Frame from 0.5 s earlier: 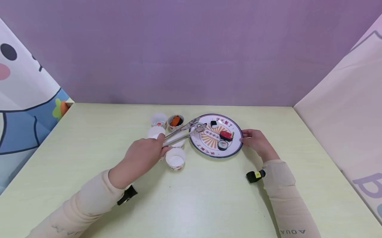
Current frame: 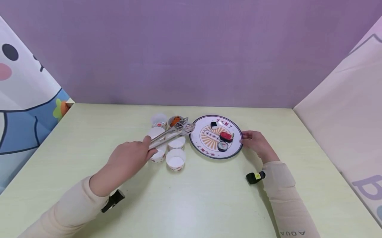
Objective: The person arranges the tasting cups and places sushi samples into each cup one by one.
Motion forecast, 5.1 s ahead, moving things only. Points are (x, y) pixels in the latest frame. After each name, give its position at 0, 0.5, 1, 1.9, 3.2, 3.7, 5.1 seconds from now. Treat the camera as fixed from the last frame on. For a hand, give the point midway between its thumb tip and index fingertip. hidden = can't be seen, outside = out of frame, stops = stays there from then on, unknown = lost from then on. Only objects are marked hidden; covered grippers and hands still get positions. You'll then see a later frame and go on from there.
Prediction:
metal tongs: (168, 136) (159, 140) (157, 144) (158, 145) (169, 142) (181, 141) (205, 150)
round sushi roll with speckled center: (186, 126) (179, 131) (177, 137) (177, 139) stops
left hand: (149, 151) (139, 157) (137, 161) (139, 160) (150, 157) (161, 155) (189, 158)

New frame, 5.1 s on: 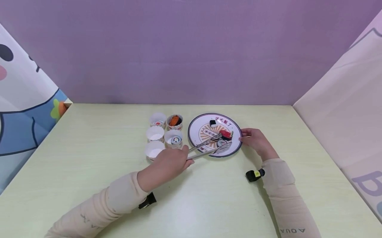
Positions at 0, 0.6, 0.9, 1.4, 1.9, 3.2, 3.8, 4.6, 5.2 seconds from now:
metal tongs: (204, 149) (204, 148) (202, 146) (191, 139) (175, 138) (143, 138) (137, 140) (132, 143) (133, 142)
round black and white sushi roll: (221, 144) (222, 143) (219, 141) (209, 133) (195, 130) (165, 127) (158, 130) (155, 132) (155, 132)
left hand: (188, 157) (188, 157) (185, 157) (173, 151) (157, 151) (124, 154) (119, 155) (115, 158) (116, 158)

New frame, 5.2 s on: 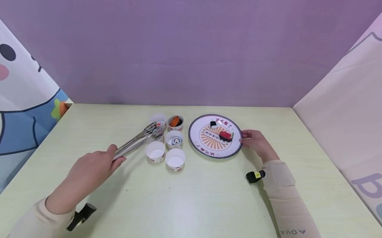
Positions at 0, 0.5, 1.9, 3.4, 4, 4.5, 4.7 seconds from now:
metal tongs: (134, 143) (134, 143) (165, 136) (193, 132) (197, 131) stops
left hand: (118, 158) (116, 160) (148, 148) (180, 139) (185, 138) stops

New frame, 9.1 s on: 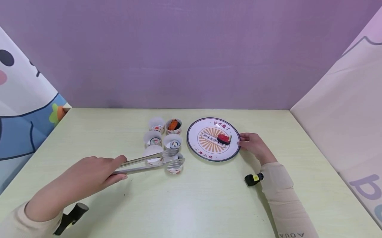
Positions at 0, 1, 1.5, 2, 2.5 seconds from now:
metal tongs: (146, 163) (163, 143) (181, 140) (194, 141) (199, 142)
left hand: (123, 174) (140, 153) (162, 149) (177, 149) (186, 149)

